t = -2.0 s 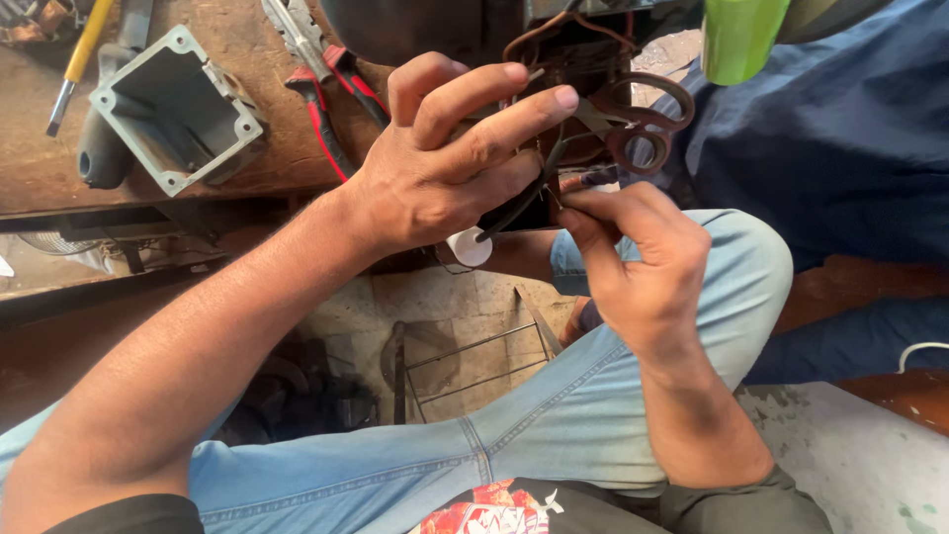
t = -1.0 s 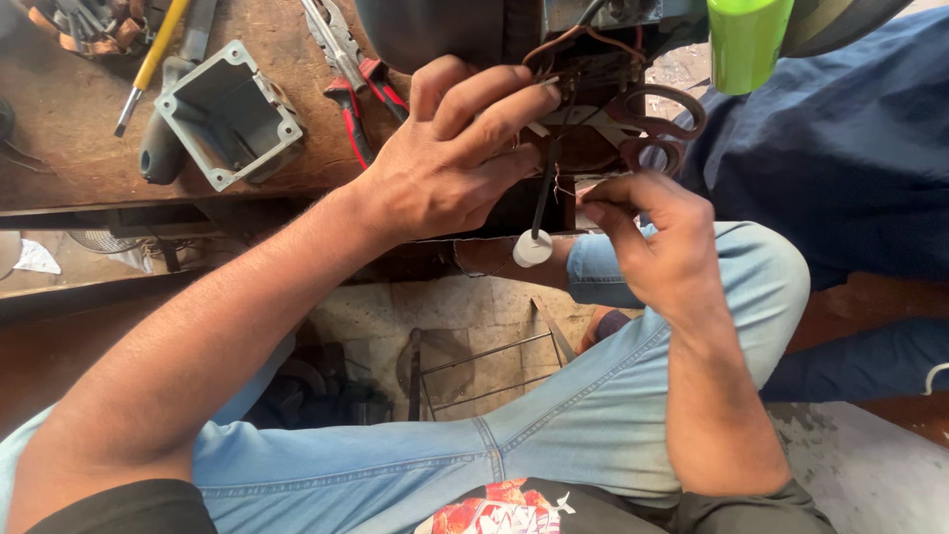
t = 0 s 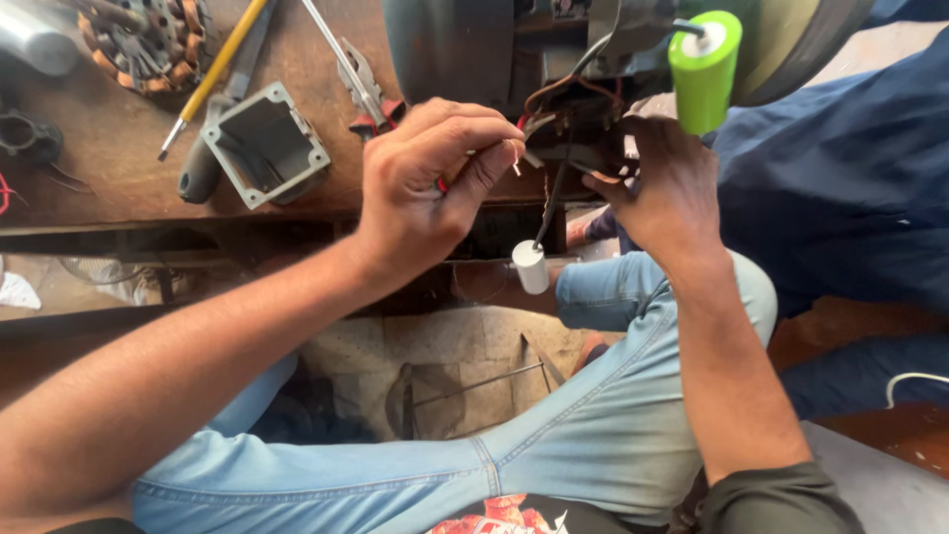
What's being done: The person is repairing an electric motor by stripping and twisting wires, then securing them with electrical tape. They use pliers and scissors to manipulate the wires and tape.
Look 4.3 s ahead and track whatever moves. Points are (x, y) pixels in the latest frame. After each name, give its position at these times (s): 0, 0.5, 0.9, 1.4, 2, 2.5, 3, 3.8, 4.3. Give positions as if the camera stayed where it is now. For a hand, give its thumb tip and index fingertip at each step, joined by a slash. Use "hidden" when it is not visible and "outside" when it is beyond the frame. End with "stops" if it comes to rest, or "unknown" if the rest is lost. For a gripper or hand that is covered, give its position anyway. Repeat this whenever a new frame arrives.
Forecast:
pink-handled scissors: (605, 157) (695, 321) (576, 470) (647, 453) (550, 251) (546, 224) (520, 239) (534, 233) (634, 237)
white motor wire with twisted copper end: (522, 150) (480, 174) (472, 176) (472, 184) (485, 189) (482, 181) (479, 179) (475, 186) (478, 187)
left hand: (519, 162)/(519, 149) (458, 229)/(461, 202) (433, 237)/(446, 225) (437, 262)/(455, 253) (443, 281)/(454, 259) (431, 279)/(449, 245) (417, 271)/(415, 231) (425, 260)/(450, 273) (431, 182)/(480, 145)
right hand: (589, 175)/(620, 124) (696, 332)/(682, 316) (592, 510)/(563, 402) (634, 485)/(659, 382) (568, 275)/(555, 228) (554, 253)/(550, 253) (564, 242)/(562, 241) (524, 263)/(520, 245) (617, 247)/(616, 230)

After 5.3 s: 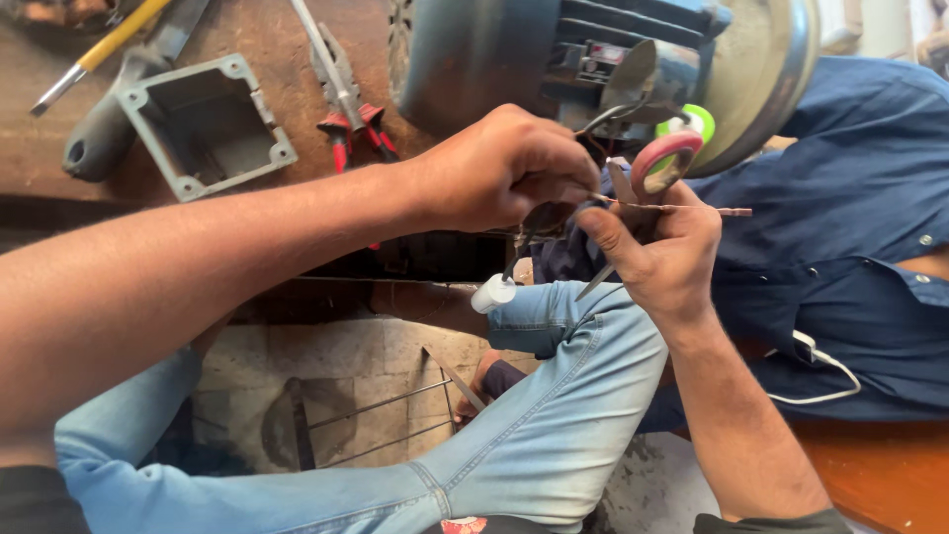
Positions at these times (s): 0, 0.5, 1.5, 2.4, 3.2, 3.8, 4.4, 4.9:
pink-handled scissors: (641, 200) (786, 213) (714, 234) (625, 198) (626, 187) (562, 240) (540, 220) (546, 218)
white motor wire with twisted copper end: (630, 205) (577, 242) (579, 218) (574, 215) (577, 226) (562, 232) (516, 251) (519, 245)
small white capacitor with black lead: (494, 294) (487, 288) (486, 286) (478, 288) (477, 286) (483, 280) (495, 273) (505, 268)
left hand: (574, 201)/(588, 189) (522, 201)/(531, 197) (536, 168)/(559, 175) (532, 175)/(544, 181) (520, 182)/(528, 178) (504, 204)/(538, 197) (489, 185)/(529, 189) (473, 176)/(521, 187)
right hand: (593, 214)/(619, 197) (666, 269)/(729, 200) (610, 261)/(697, 208) (569, 213)/(616, 177) (560, 221)/(608, 187) (534, 246)/(533, 250) (517, 219)/(535, 216) (510, 221)/(534, 206)

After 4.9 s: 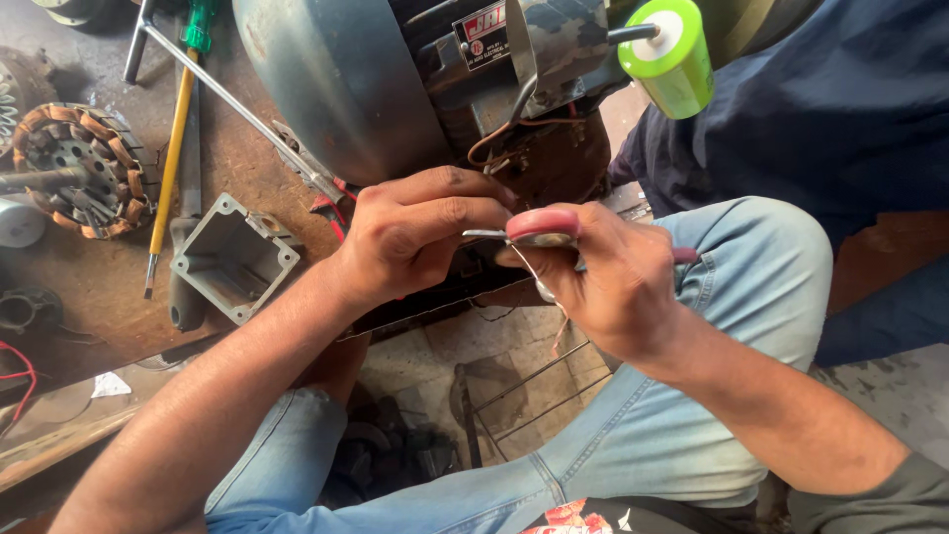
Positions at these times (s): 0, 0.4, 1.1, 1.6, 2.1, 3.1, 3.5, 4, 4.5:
pink-handled scissors: (552, 231) (635, 287) (596, 220) (631, 193) (615, 221) (731, 180) (773, 334) (563, 285) (612, 292)
white motor wire with twisted copper end: (531, 273) (521, 259) (570, 274) (599, 224) (597, 223) (531, 239) (577, 228) (605, 227) (569, 225)
small white capacitor with black lead: (547, 288) (547, 288) (536, 304) (521, 321) (522, 322) (478, 336) (489, 330) (516, 322) (548, 313)
left hand: (460, 214)/(506, 212) (477, 219)/(500, 219) (491, 242)/(495, 231) (506, 193)/(521, 194) (523, 180)/(533, 183) (487, 223)/(506, 221) (513, 184)/(537, 181) (523, 242)/(500, 233) (499, 230)/(515, 204)
right hand: (513, 249)/(528, 227) (540, 291)/(595, 267) (522, 244)/(576, 191) (581, 237)/(623, 182) (587, 244)/(632, 173) (795, 200)/(681, 133) (710, 248)/(710, 240) (589, 215)/(577, 246) (607, 273)/(597, 280)

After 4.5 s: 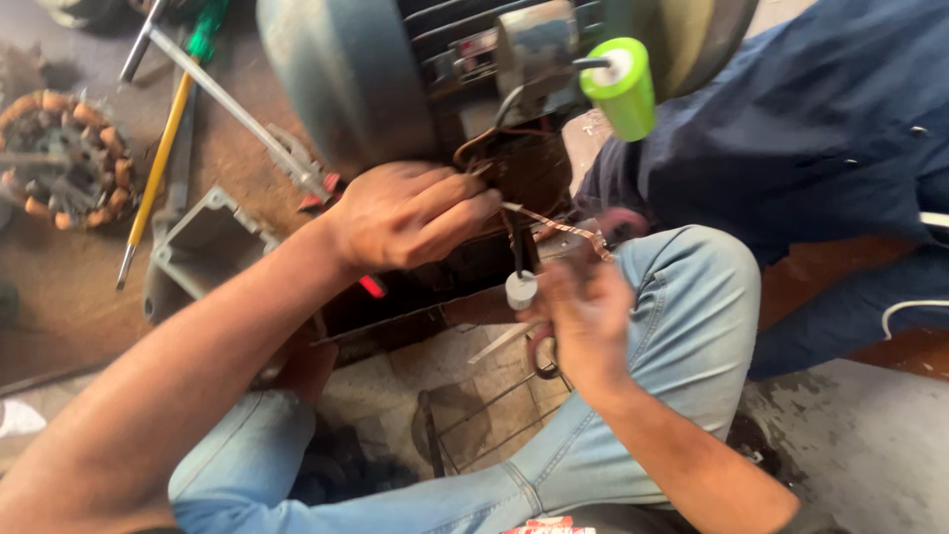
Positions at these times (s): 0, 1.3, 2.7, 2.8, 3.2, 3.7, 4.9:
pink-handled scissors: (571, 282) (508, 225) (464, 306) (474, 320) (469, 301) (697, 325) (616, 286)
white motor wire with twisted copper end: (534, 217) (523, 267) (533, 250) (539, 257) (528, 243) (497, 222) (501, 250)
left hand: (472, 221)/(488, 195) (448, 228)/(477, 198) (467, 246)/(486, 215) (464, 246)/(488, 217) (473, 237)/(486, 218) (527, 279)/(549, 243) (496, 361)/(497, 337)
right hand: (566, 263)/(557, 273) (475, 243)/(477, 226) (505, 219)/(487, 254) (521, 233)/(507, 269) (515, 224)/(499, 255) (739, 305)/(703, 302) (577, 285)/(562, 273)

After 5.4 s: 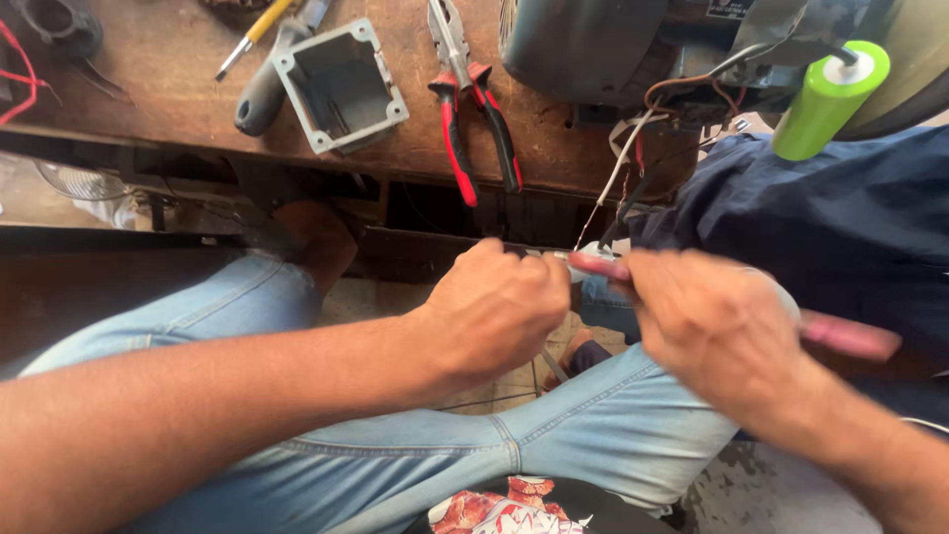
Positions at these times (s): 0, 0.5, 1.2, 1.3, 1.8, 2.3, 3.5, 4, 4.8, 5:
pink-handled scissors: (652, 282) (589, 294) (592, 242) (566, 253) (621, 284) (553, 299) (590, 226) (697, 241) (589, 290) (590, 289)
white motor wire with twisted copper end: (601, 200) (573, 196) (555, 179) (549, 178) (539, 182) (551, 184) (536, 175) (585, 188) (568, 183) (563, 191)
left hand: (532, 302)/(531, 297) (484, 281)/(514, 243) (495, 258)/(507, 282) (492, 256)/(503, 283) (467, 270)/(493, 261) (459, 274)/(498, 236) (488, 261)/(497, 280) (488, 285)/(494, 254) (456, 276)/(484, 251) (448, 276)/(479, 246)
right hand: (634, 284)/(635, 273) (563, 262)/(565, 296) (582, 249)/(585, 223) (569, 272)/(582, 244) (589, 280)/(597, 220) (531, 255)/(516, 286) (576, 222)/(582, 204) (614, 222)/(625, 226) (575, 213)/(546, 273) (574, 213)/(544, 272)

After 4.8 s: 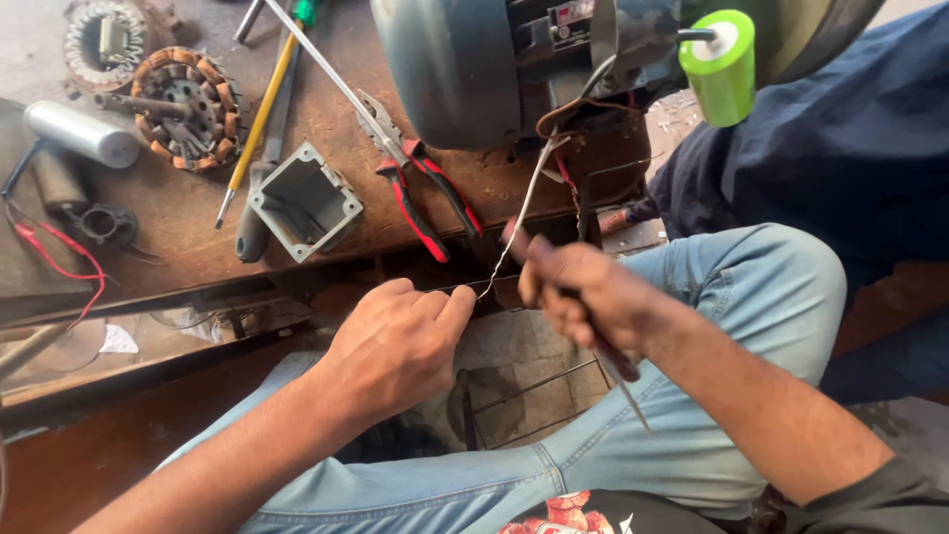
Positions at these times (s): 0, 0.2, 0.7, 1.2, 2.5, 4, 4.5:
pink-handled scissors: (581, 309) (581, 308) (558, 332) (539, 256) (591, 248) (323, 88) (334, 136)
white motor wire with twisted copper end: (520, 220) (520, 227) (511, 231) (501, 221) (510, 224) (563, 166) (563, 173)
left hand: (442, 335)/(460, 306) (436, 336)/(455, 302) (467, 324)/(479, 336) (461, 318)/(475, 342) (439, 322)/(423, 319) (348, 114)/(339, 101) (525, 282)/(567, 243)
right hand: (543, 241)/(538, 303) (540, 242)/(535, 302) (525, 294)/(524, 336) (518, 265)/(525, 243) (575, 251)/(580, 238) (562, 139)/(546, 139) (569, 268)/(552, 274)

